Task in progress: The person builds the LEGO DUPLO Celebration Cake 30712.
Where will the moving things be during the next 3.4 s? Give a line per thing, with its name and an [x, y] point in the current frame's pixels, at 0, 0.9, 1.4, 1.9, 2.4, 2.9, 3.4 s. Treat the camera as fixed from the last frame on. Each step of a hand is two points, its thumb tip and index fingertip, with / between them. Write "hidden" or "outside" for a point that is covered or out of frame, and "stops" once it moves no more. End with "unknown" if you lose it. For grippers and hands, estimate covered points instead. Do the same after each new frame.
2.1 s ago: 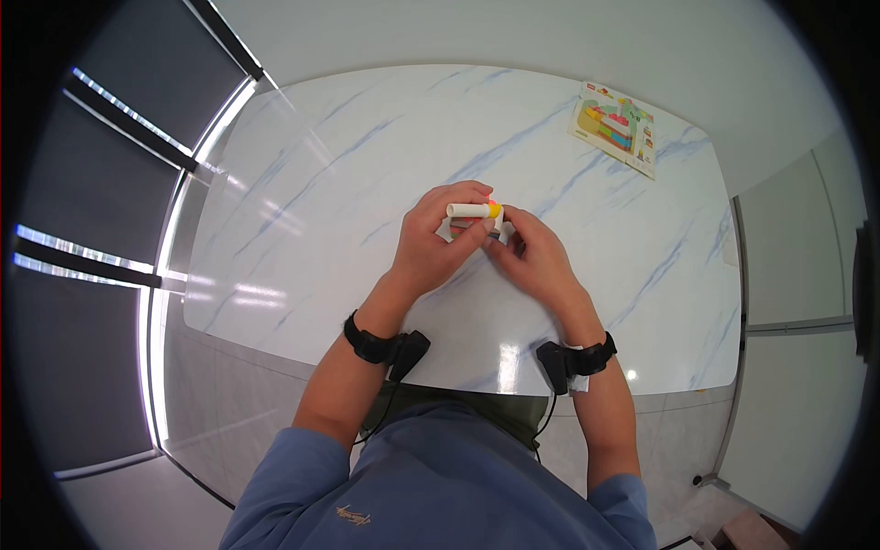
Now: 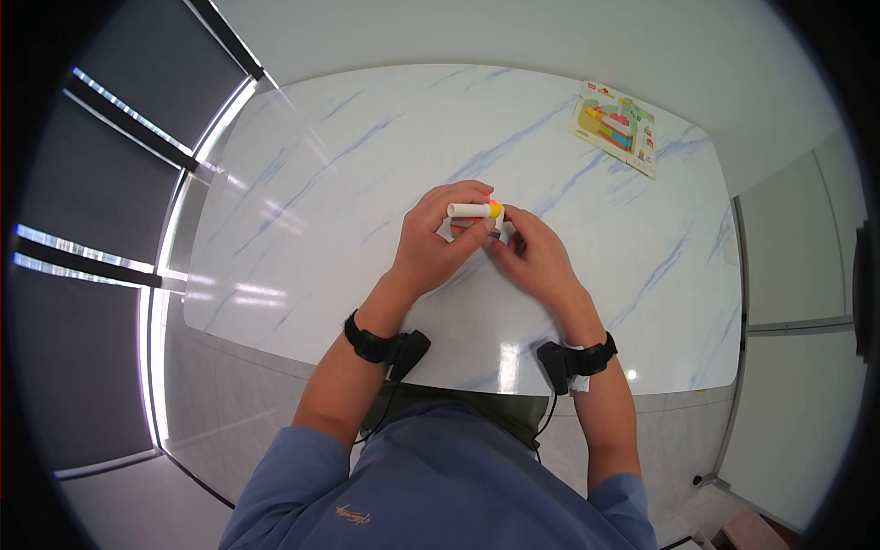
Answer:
white toy candle with yellow flame: [474, 210] [471, 209] [423, 171] [445, 163] [463, 173] stops
left hand: [485, 222]/[487, 202] [484, 222]/[483, 202] [439, 181]/[434, 171] [434, 176]/[429, 170] [374, 384]/[380, 376] [360, 420]/[364, 418] [357, 415]/[366, 414]

